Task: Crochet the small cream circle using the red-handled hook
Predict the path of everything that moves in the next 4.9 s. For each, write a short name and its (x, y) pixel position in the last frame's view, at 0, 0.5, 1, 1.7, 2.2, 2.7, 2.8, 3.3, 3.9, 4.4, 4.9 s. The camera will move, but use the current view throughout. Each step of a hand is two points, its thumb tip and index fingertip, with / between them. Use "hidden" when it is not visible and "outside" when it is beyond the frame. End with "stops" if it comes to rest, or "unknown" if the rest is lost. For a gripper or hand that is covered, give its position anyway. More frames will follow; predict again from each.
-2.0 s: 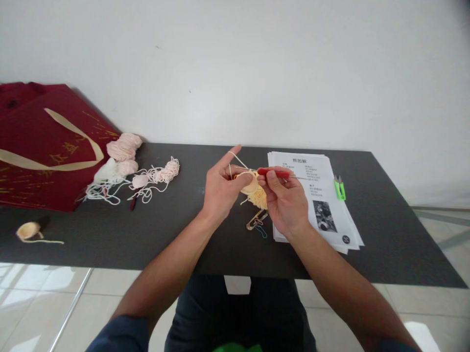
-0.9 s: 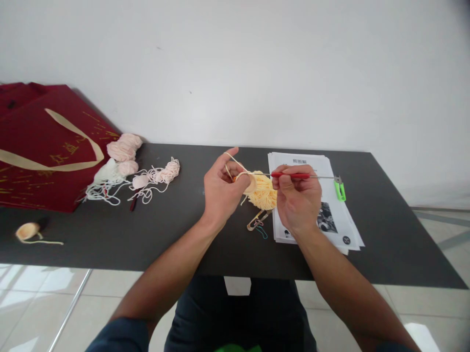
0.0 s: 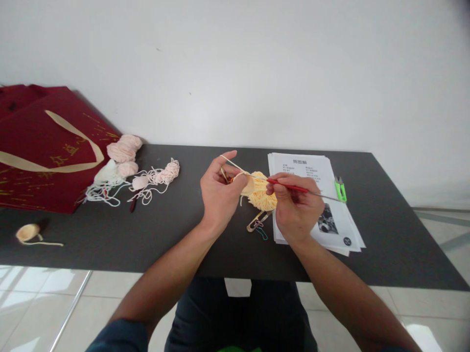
red-handled crochet hook: (291, 187) (282, 175) (292, 181) (276, 199) (278, 190) (291, 187) (293, 185) (295, 182) (278, 173) (282, 178) (277, 184)
left hand: (247, 175)/(236, 153) (247, 176)/(238, 154) (246, 176)/(237, 155) (245, 169)/(232, 155) (249, 170)/(238, 149) (247, 175)/(236, 148) (247, 176)/(237, 148) (246, 177)/(242, 151) (253, 174)/(246, 157) (254, 172)/(238, 145) (251, 169)/(241, 149)
right hand: (274, 182)/(281, 182) (275, 173)/(279, 175) (280, 178)/(287, 178) (264, 195)/(263, 191) (265, 186)/(269, 181) (273, 182)/(278, 183) (274, 181)/(280, 181) (276, 180)/(285, 179) (272, 170)/(274, 172) (271, 176)/(273, 173) (266, 183)/(272, 175)

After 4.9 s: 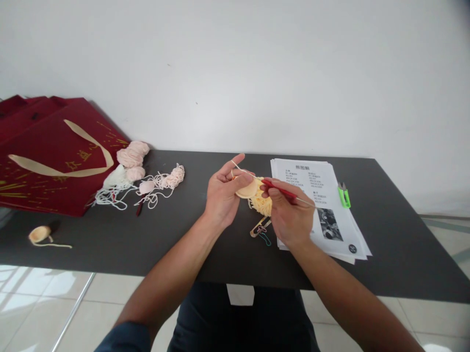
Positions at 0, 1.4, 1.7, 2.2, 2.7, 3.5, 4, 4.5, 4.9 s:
red-handled crochet hook: (279, 190) (292, 186) (292, 188) (287, 181) (278, 180) (289, 184) (293, 187) (277, 204) (272, 202)
small cream crochet circle: (247, 187) (234, 197) (232, 198) (242, 191) (252, 189) (250, 191) (249, 191) (248, 186) (248, 183)
left hand: (255, 175)/(244, 156) (243, 190)/(255, 170) (241, 191)/(255, 174) (254, 186)/(251, 172) (258, 182)/(246, 157) (253, 183)/(248, 161) (251, 183)/(247, 160) (246, 177)/(239, 160) (252, 175)/(244, 159)
right hand: (269, 189)/(275, 182) (279, 188)/(287, 185) (278, 190)/(286, 187) (282, 180)/(287, 178) (273, 179)/(275, 178) (281, 180)/(284, 182) (281, 184)/(287, 184) (264, 200)/(266, 196) (258, 202)/(259, 195)

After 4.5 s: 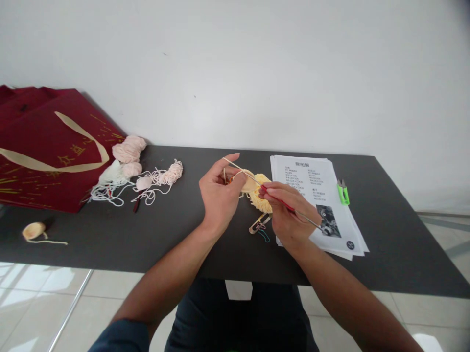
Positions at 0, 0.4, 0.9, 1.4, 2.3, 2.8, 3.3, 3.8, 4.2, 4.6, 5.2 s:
red-handled crochet hook: (278, 200) (272, 198) (294, 184) (295, 188) (284, 184) (282, 181) (292, 182) (290, 181) (278, 178) (277, 178) (287, 178)
small cream crochet circle: (248, 182) (248, 179) (250, 187) (246, 190) (252, 186) (244, 185) (237, 188) (231, 191) (250, 186) stops
left hand: (246, 173)/(239, 156) (253, 171)/(244, 154) (255, 180)/(249, 155) (247, 180)/(250, 159) (257, 175)/(250, 154) (255, 175)/(249, 155) (247, 180)/(249, 156) (242, 183)/(251, 168) (260, 179)/(256, 163) (257, 180)/(256, 166) (252, 179)/(248, 156)
right hand: (264, 196)/(267, 193) (259, 198)/(260, 191) (278, 181)/(284, 182) (278, 182)/(286, 184) (272, 181)/(274, 176) (274, 180)/(277, 178) (279, 180)/(286, 180) (281, 181)/(286, 180) (275, 175)/(274, 175) (274, 174)/(273, 176) (279, 176)/(283, 178)

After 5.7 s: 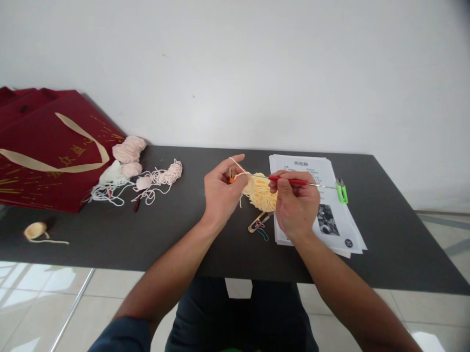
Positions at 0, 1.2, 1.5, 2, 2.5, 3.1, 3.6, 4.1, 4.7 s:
red-handled crochet hook: (289, 181) (281, 175) (282, 175) (289, 185) (271, 200) (275, 190) (289, 189) (294, 177) (281, 176)
left hand: (248, 176)/(245, 156) (251, 176)/(246, 161) (249, 176)/(245, 159) (248, 175)/(242, 159) (243, 171)/(238, 161) (250, 169)/(245, 155) (249, 177)/(246, 157) (249, 180)/(252, 163) (255, 175)/(251, 158)
right hand: (278, 178)/(283, 178) (276, 171)/(277, 173) (278, 172)/(279, 175) (276, 182)/(280, 182) (259, 198)/(260, 191) (262, 187)/(265, 181) (273, 184)/(278, 185) (284, 176)/(289, 177) (274, 172)/(275, 173)

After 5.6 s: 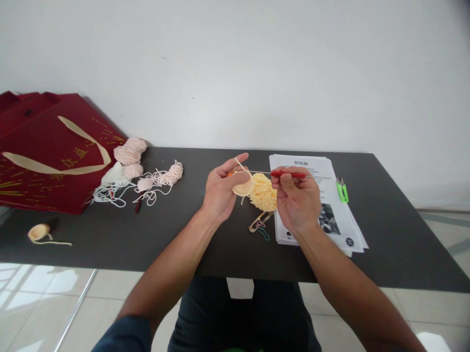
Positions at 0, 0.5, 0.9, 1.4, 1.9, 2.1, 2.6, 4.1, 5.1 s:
red-handled crochet hook: (289, 174) (292, 179) (292, 180) (283, 173) (276, 175) (277, 176) (291, 179) (278, 176) (282, 175)
small cream crochet circle: (243, 185) (236, 189) (232, 191) (248, 185) stops
left hand: (253, 175)/(248, 156) (246, 180)/(251, 159) (242, 183)/(255, 166) (259, 179)/(255, 173) (256, 179)/(250, 156) (253, 179)/(250, 157) (249, 177)/(243, 153) (247, 174)/(241, 158) (250, 176)/(242, 157)
right hand: (280, 173)/(286, 172) (281, 177)/(287, 177) (281, 180)/(286, 180) (280, 172)/(281, 173) (273, 172)/(273, 174) (273, 173)/(274, 174) (280, 177)/(286, 177) (275, 173)/(276, 174) (278, 171)/(280, 175)

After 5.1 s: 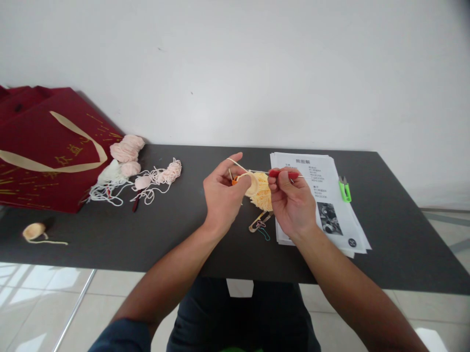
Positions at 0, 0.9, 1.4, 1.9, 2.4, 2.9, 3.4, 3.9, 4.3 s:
red-handled crochet hook: (284, 174) (288, 190) (272, 194) (291, 177) (293, 182) (282, 174) (282, 174) (277, 193) (281, 177)
left hand: (251, 175)/(242, 154) (247, 173)/(239, 154) (250, 168)/(238, 152) (256, 179)/(249, 153) (247, 178)/(245, 154) (256, 178)/(253, 167) (257, 175)/(251, 155) (254, 169)/(243, 151) (256, 173)/(250, 154)
right hand: (280, 170)/(282, 174) (275, 186)/(280, 185) (262, 194)/(260, 188) (278, 178)/(283, 176) (278, 180)/(285, 181) (276, 172)/(278, 172) (275, 171)/(275, 172) (264, 189)/(266, 180) (273, 176)/(277, 173)

